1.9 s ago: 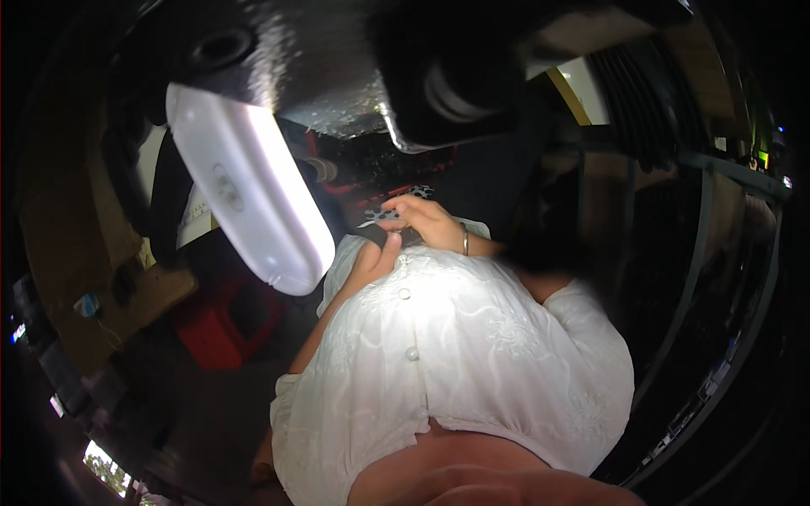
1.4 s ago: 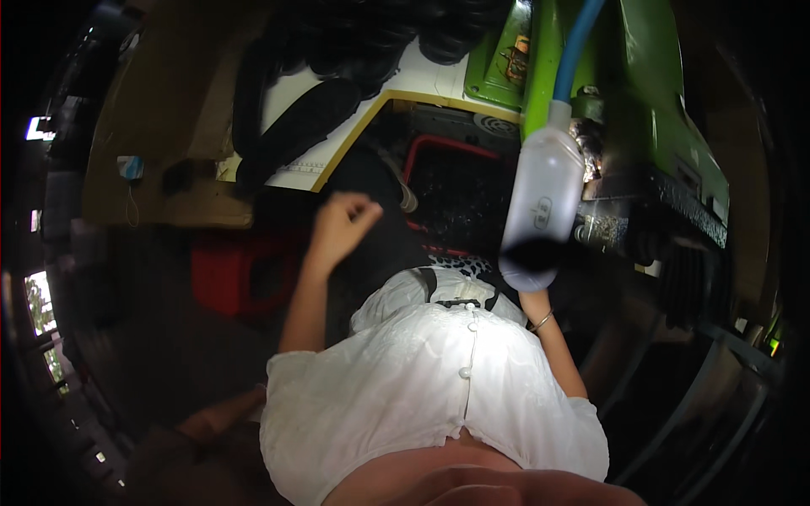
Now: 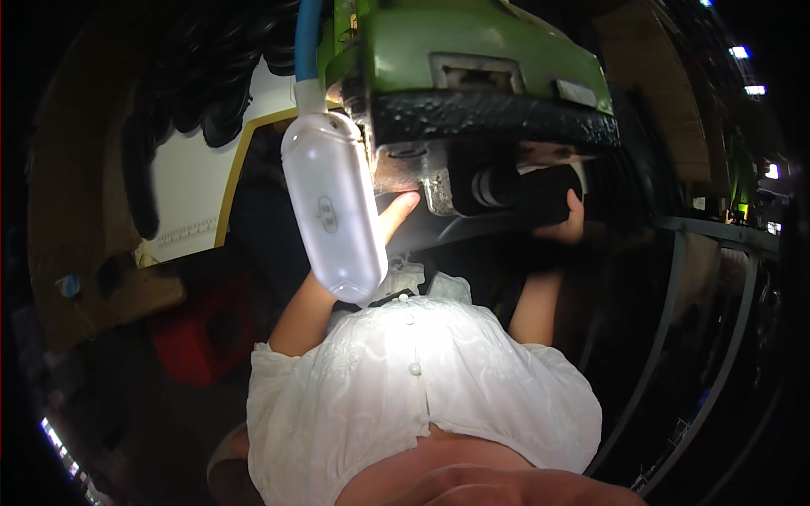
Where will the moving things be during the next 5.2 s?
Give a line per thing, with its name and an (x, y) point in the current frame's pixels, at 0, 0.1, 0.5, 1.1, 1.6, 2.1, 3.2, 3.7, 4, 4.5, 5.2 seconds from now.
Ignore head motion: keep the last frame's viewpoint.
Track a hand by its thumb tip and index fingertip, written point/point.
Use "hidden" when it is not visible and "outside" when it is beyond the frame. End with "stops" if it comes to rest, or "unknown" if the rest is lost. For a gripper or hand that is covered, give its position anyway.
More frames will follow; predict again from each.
black shoe sole: (475, 218) (463, 223) (388, 229) (419, 232) (474, 232) (392, 226) (464, 234) (455, 197) (498, 96) hidden hidden
black shoe sole: (140, 177) (140, 177) (140, 177) (140, 177) (140, 177) (140, 177) (140, 177) (140, 177) (140, 177) (129, 184) (357, 240)
left hand: (405, 202)/(382, 172) (373, 204)/(360, 175) (291, 241)/(285, 233) (415, 203)/(409, 188) (380, 217)/(375, 199) (276, 235)/(279, 222) (402, 216)/(400, 200) (360, 237)/(365, 233) (396, 237)/(381, 207) (159, 209)/(140, 219) (330, 218)/(314, 202)
right hand: (564, 192)/(556, 177) (551, 193)/(545, 178) (465, 209)/(459, 183) (414, 202)/(402, 169) (558, 180)/(557, 162) (490, 180)/(471, 163) (512, 236)/(505, 214) (483, 156)/(495, 144) (401, 179)/(455, 126) (425, 165)/(443, 136) (414, 237)/(407, 186)

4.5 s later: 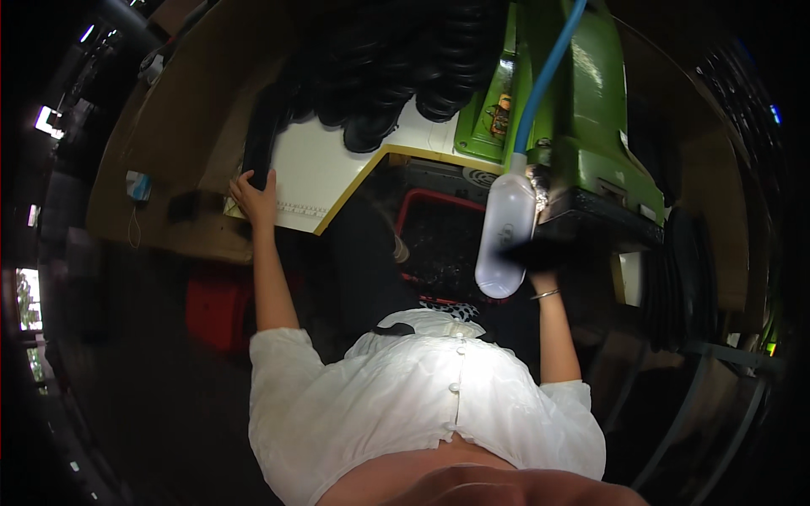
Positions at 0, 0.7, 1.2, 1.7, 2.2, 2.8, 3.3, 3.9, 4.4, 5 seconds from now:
black shoe sole: (262, 137) (447, 280) (509, 302) (541, 295) (499, 271) (520, 287) (538, 294) (485, 274) (490, 278) (525, 299)
left hand: (272, 174)/(251, 172) (445, 248)/(439, 230) (534, 266)/(527, 267) (497, 272)/(500, 270) (398, 240)/(403, 231) (506, 285)/(500, 273) (483, 269)/(487, 254) (388, 261)/(396, 246) (450, 305)/(451, 288) (503, 262)/(502, 273)
right hand: (518, 239)/(538, 221) (487, 297)/(497, 252) (500, 330)/(503, 313) (590, 305)/(598, 288) (567, 276)/(557, 253) (507, 261)/(508, 244) (581, 303)/(579, 288) (555, 268)/(541, 250) (489, 261)/(488, 231) (535, 338)/(529, 325)

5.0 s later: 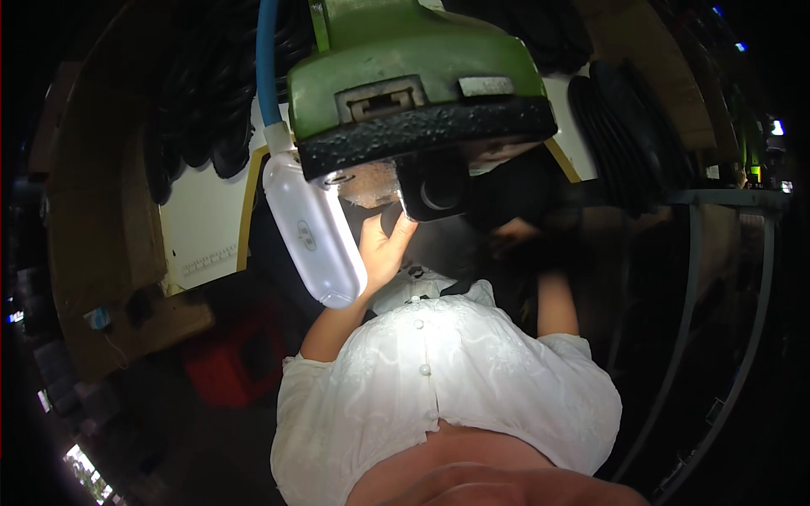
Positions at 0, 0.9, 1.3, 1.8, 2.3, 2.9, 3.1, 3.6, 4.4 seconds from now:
black shoe sole: (449, 240) (469, 127) hidden hidden hidden hidden hidden hidden hidden
black shoe sole: hidden hidden (229, 132) (221, 122) (369, 253) (463, 219) (462, 205) (392, 239) (456, 241)
left hand: (411, 209)/(420, 219) (407, 237)/(396, 205) (281, 176)/(263, 166) (246, 140)/(232, 158) (336, 256)/(328, 227) (402, 217)/(410, 214) (365, 228)/(364, 206) (355, 263)/(351, 252) (408, 226)/(412, 220)
right hand: (499, 257)/(487, 245) (398, 203)/(426, 150) (467, 110)/(496, 79) (453, 174)/(458, 155) (412, 261)/(407, 214) (527, 211)/(518, 198) (558, 169)/(537, 151) (449, 204)/(421, 186) (512, 252)/(499, 239)

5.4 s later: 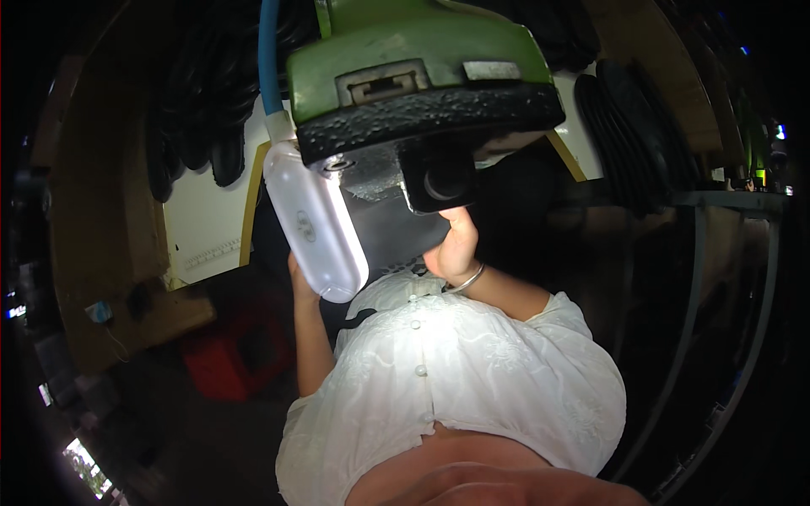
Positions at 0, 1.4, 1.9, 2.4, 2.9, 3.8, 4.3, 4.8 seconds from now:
black shoe sole: (382, 234) (377, 227) (415, 237) (407, 225) outside hidden hidden hidden
black shoe sole: hidden (224, 154) (224, 154) (224, 154) (224, 154) (244, 200) (426, 229) (427, 239)
left hand: (312, 241)/(313, 230) (302, 209)/(264, 205) (403, 235)/(402, 220) (395, 219)/(388, 207) (396, 213)/(392, 198) (262, 247)/(238, 242) (426, 239)/(416, 212) (431, 250)/(425, 231)
right hand: (443, 203)/(423, 173) (437, 219)/(423, 200) (421, 237)/(412, 212) (424, 242)/(421, 224) (444, 72)/(477, 42) (481, 189)/(480, 176) (419, 250)/(418, 225) (436, 222)/(440, 230)

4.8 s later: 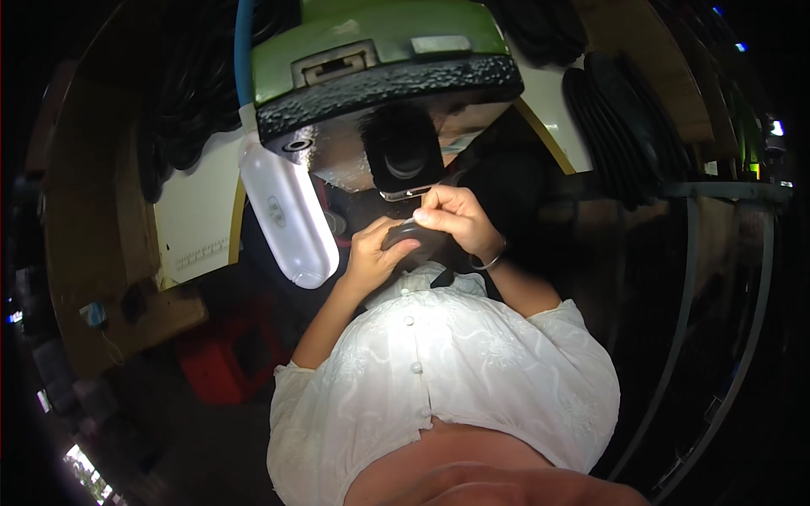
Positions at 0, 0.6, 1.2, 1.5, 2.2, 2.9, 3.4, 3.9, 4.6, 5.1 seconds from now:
black shoe sole: (411, 231) (418, 231) (411, 213) (386, 223) (430, 222) (402, 222) (374, 228) (457, 193) outside hidden
left hand: (418, 244)/(411, 225) (394, 203)/(401, 210) (328, 226)/(336, 222) (285, 230)/(291, 225) (403, 199)/(406, 205) (337, 256)/(338, 231) (338, 263)/(338, 246) (399, 230)/(400, 215) (369, 209)/(373, 201) (198, 73)/(170, 83)
right hand: (421, 215)/(425, 223) (467, 260)/(460, 247) (515, 129)/(498, 117) (453, 183)/(436, 162) (448, 265)/(430, 243) (500, 141)/(475, 127) (406, 195)/(387, 169) (540, 153)/(523, 129) (526, 31)/(535, 21) (423, 162)/(420, 178)

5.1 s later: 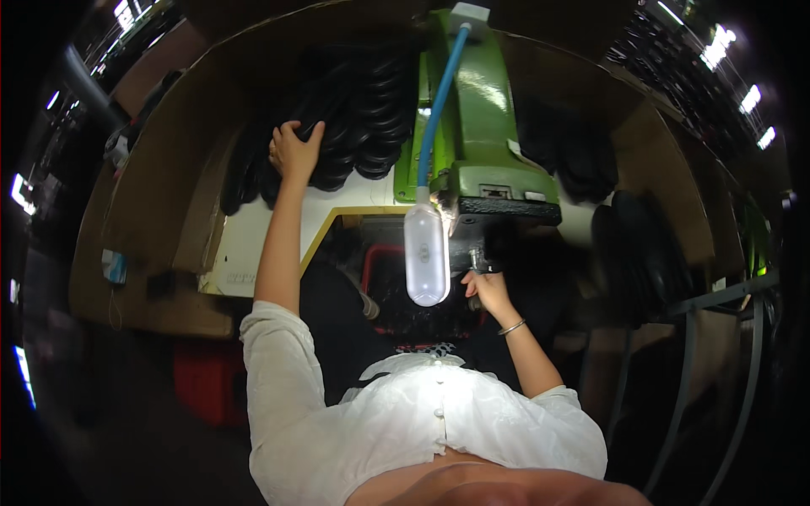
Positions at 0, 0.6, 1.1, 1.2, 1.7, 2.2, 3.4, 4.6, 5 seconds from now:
black shoe sole: (316, 108) (403, 282) (484, 319) (494, 306) (444, 308) (466, 311) (433, 304) (427, 307) (469, 315)
left hand: (320, 128)/(293, 122) (353, 267)/(335, 251) (453, 289)/(456, 290) (445, 290)/(452, 291) (365, 309)/(367, 300) (463, 291)/(465, 292) (345, 297)/(346, 285) (390, 304)/(380, 301) (480, 345)/(477, 335)
right hand: (472, 270)/(466, 283) (453, 324)/(470, 281) (524, 337)/(517, 322) (554, 312)/(551, 296) (525, 292)/(504, 268) (466, 281)/(474, 249) (490, 283)/(479, 270) (468, 291)/(456, 270) (453, 288)/(448, 273)

